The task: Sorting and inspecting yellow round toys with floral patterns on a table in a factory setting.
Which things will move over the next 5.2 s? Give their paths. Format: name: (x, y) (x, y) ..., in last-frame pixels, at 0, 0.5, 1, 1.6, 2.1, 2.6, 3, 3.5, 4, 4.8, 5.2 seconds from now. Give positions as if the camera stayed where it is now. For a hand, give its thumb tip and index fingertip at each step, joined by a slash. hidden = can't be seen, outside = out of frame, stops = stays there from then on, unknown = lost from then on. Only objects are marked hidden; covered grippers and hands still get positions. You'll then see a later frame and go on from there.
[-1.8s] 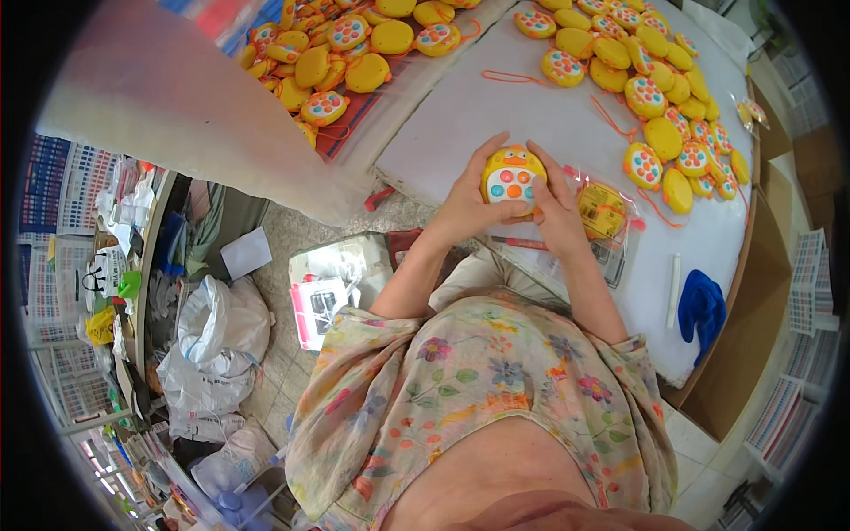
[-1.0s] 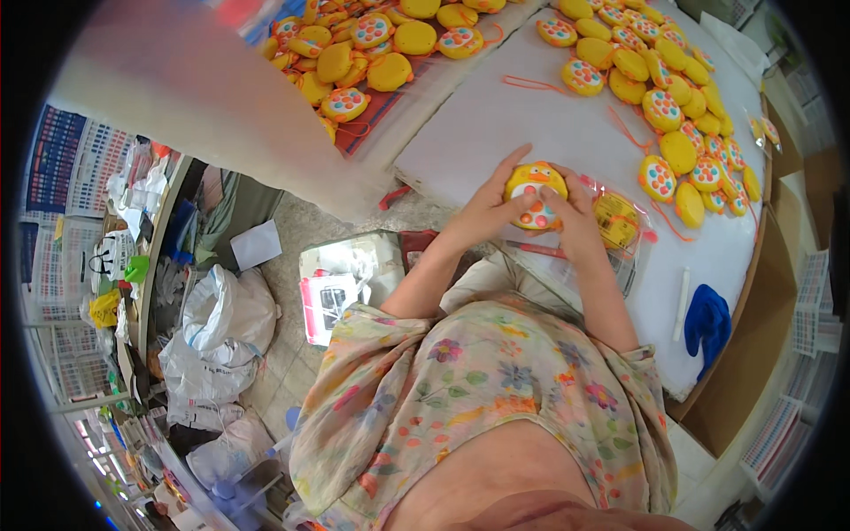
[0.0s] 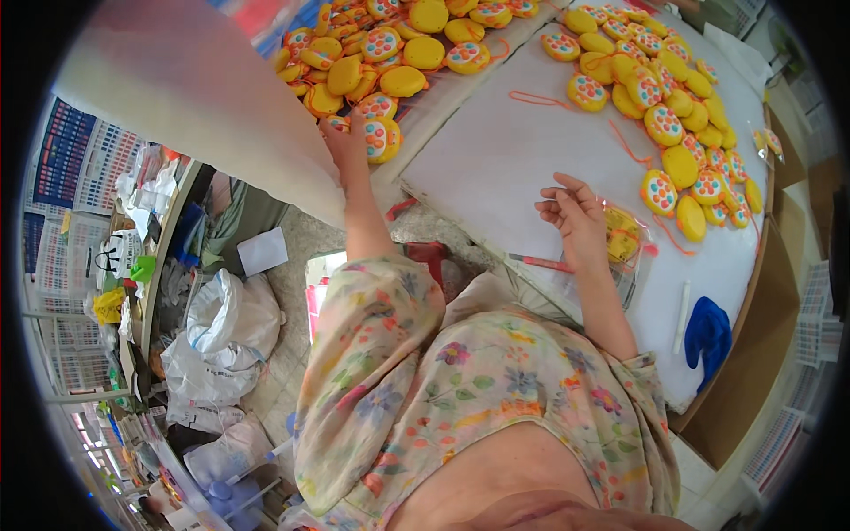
yellow duck button toy: (379, 138) (445, 168) (530, 206) (551, 199) (545, 209) (537, 205) (539, 206) (533, 205) (642, 114) hidden hidden
yellow duck button toy: (402, 81) (402, 81) (402, 81) (402, 81) (402, 81) (402, 81) (402, 81) (402, 81) (435, 101) (528, 181) (536, 197)
left hand: (366, 107)/(336, 109) (437, 134)/(407, 121) (517, 175)/(514, 164) (525, 184)/(526, 166) (556, 239)/(546, 170) (534, 197)/(533, 164) (549, 227)/(538, 165) (525, 192)/(529, 168) (472, 124)/(455, 92) (505, 167)/(516, 161) (542, 229)/(534, 159)
right hand: (562, 193)/(556, 177) (543, 202)/(537, 189) (529, 207)/(539, 181) (567, 196)/(558, 177) (562, 202)/(555, 177) (560, 202)/(550, 171) (568, 193)/(555, 168) (562, 195)/(545, 172) (645, 159)/(642, 135) (568, 188)/(531, 188) (555, 199)/(555, 167)

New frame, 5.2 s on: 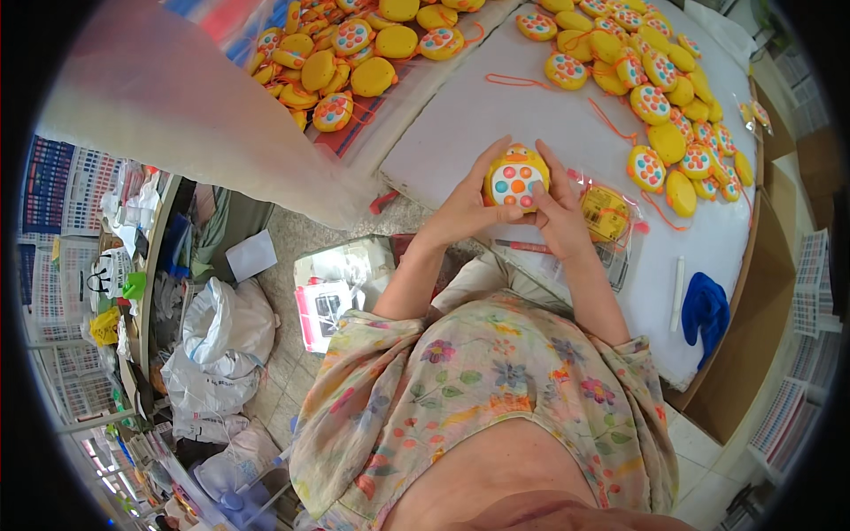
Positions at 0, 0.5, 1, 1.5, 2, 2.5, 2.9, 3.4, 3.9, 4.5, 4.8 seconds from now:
yellow duck button toy: (517, 181) (518, 186) (518, 189) (542, 150) (600, 131) stops
yellow duck button toy: (332, 112) (332, 112) (332, 112) (332, 112) (363, 109) (493, 175) (511, 179) (512, 189) (509, 190) (504, 199) (494, 195)
yellow duck button toy: hidden hidden hidden hidden hidden (408, 134) (462, 149) stops
left hand: (525, 213)/(513, 141) (528, 207)/(509, 143) (507, 180)/(508, 145) (478, 152)/(469, 124) (378, 120)/(353, 110) (488, 199)/(480, 171) (481, 168)/(483, 143) (528, 217)/(508, 148) (512, 190)/(504, 147) (514, 202)/(498, 173) (471, 163)/(482, 170)
right hand: (538, 181)/(536, 148) (558, 174)/(529, 150) (528, 185)/(524, 156) (579, 154)/(563, 134) (532, 175)/(514, 165) (528, 170)/(510, 164) (539, 178)/(531, 156) (531, 185)/(529, 159) (534, 182)/(524, 158) (542, 177)/(507, 201) (527, 180)/(498, 201)

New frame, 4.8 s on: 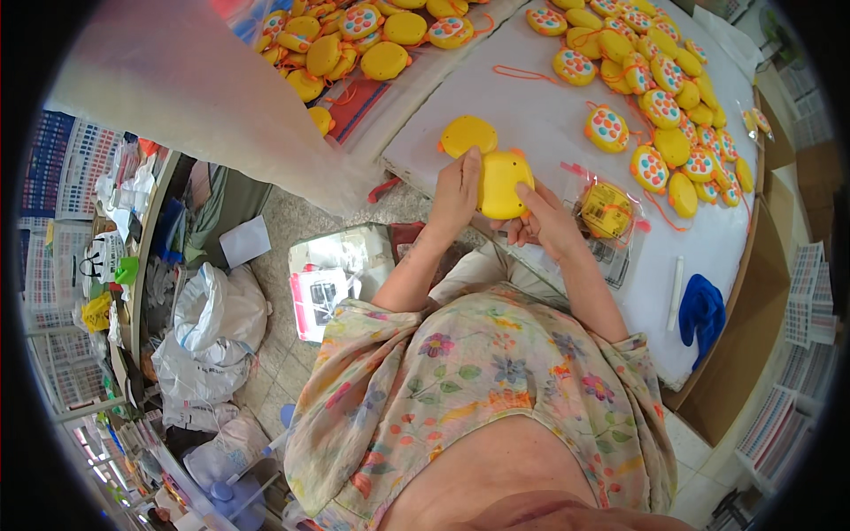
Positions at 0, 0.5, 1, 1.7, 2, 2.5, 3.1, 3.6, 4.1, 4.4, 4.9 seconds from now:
yellow duck button toy: (469, 137) (474, 138) (518, 178) (518, 173) (515, 179) (626, 79) hidden hidden hidden hidden hidden
yellow duck button toy: (384, 60) (384, 60) (384, 60) (384, 60) (384, 60) (384, 60) (389, 57) (519, 128) (668, 284) (669, 292) (663, 288)
blue cloth: (701, 312) (701, 312) (701, 312) (701, 312) (701, 312) (701, 312) (701, 312) (701, 308) (700, 313) (725, 311) (679, 274)
left hand: (478, 153)/(488, 161) (483, 157)/(462, 116) (503, 159)/(509, 150) (501, 161)/(508, 141) (504, 165)/(508, 147) (457, 108)/(428, 88) (390, 66)/(364, 60) (481, 119)/(501, 107) (631, 283)/(637, 261) (644, 302)/(649, 272) (642, 303)/(647, 269)
right hand: (533, 173)/(503, 192) (570, 149)/(563, 126) (537, 168)/(528, 154) (513, 197)/(536, 139) (528, 177)/(528, 146) (629, 137)/(627, 116) (631, 226)/(627, 213) (714, 323)/(719, 317) (685, 314)/(706, 301) (723, 313)/(725, 314) (693, 288)/(700, 277)

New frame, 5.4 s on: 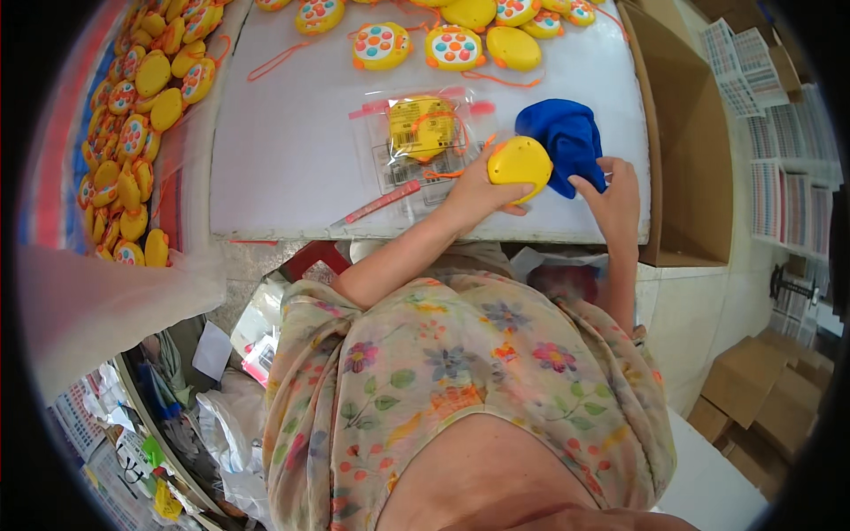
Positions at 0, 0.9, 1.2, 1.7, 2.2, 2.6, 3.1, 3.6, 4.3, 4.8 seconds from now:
yellow duck button toy: (519, 169) (526, 178) (522, 177) (519, 178) (525, 178) (525, 184) (488, 228) (485, 213) (479, 211) (468, 206)
blue cloth: (562, 139) (552, 126) (547, 131) (546, 133) (543, 127) (558, 119) stops
left hand: (532, 189)/(521, 146) (534, 199)/(518, 145) (535, 196)/(526, 160) (533, 196)/(524, 166) (535, 198)/(530, 163) (528, 196)/(524, 157) (473, 217)/(458, 183) (484, 237)/(471, 199) (485, 237)/(473, 197) (487, 211)/(475, 176)
right hand: (579, 175)/(604, 165) (546, 158)/(537, 148) (530, 158)/(523, 145) (529, 153)/(524, 145) (553, 134)/(544, 132) (604, 167)/(599, 154) (512, 213)/(515, 204) (478, 169)/(481, 157) (493, 199)/(494, 188) (535, 236)/(534, 224)

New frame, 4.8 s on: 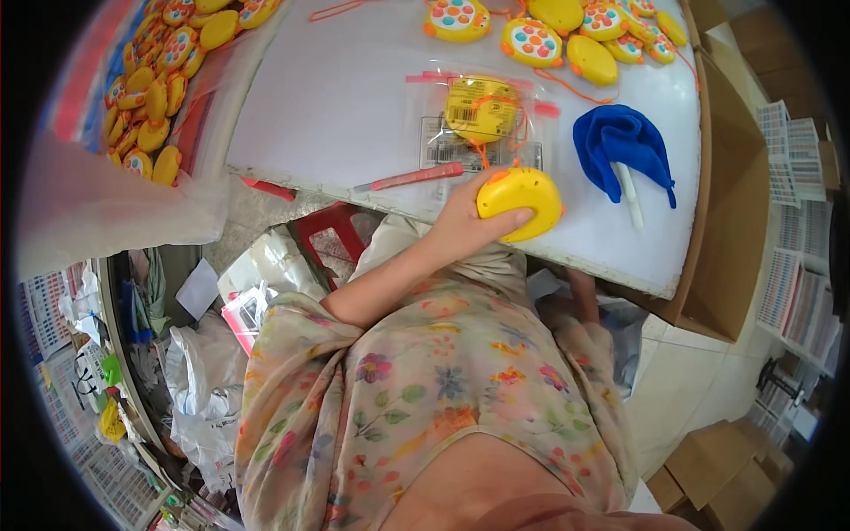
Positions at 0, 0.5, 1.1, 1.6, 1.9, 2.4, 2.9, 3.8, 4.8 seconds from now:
yellow duck button toy: (519, 203) (505, 220) (499, 221) (501, 224) (502, 222) (496, 219) (479, 239) hidden hidden
small white wipe: hidden (546, 237) (518, 205) (510, 214) (515, 220) (578, 149) (547, 140) (547, 140) hidden
left hand: (529, 217)/(523, 177) (517, 243)/(515, 196) (517, 240)/(508, 199) (518, 243)/(510, 197) (513, 240)/(510, 197) (507, 238)/(503, 195) (483, 239)/(484, 204) (508, 256)/(511, 238) (345, 142)/(342, 133)
right hand: (557, 261)/(559, 248) (562, 238)/(552, 228) (514, 197)/(506, 186) (517, 194)/(510, 191) (513, 201)/(507, 188) (572, 152)/(573, 144) (537, 213)/(545, 180) (529, 200)/(524, 188) (445, 108)/(430, 87)

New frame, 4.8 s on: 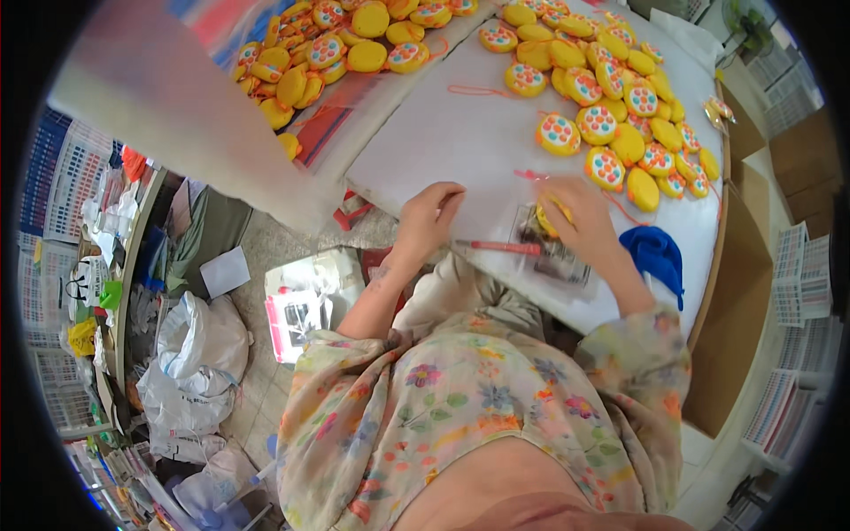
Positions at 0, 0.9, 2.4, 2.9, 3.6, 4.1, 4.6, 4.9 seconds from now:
large striped plastic sack: (186, 100) (186, 100) (180, 135) (206, 133) (169, 131) stops
left hand: (461, 202)/(460, 194) (437, 222)/(446, 206) (268, 193)/(250, 184) (294, 197)/(274, 187) (383, 216)/(365, 190) (492, 240)/(508, 221) (455, 114)/(463, 94) (453, 69)/(448, 41)
right hand: (546, 205)/(541, 187) (498, 46)/(500, 35) unknown

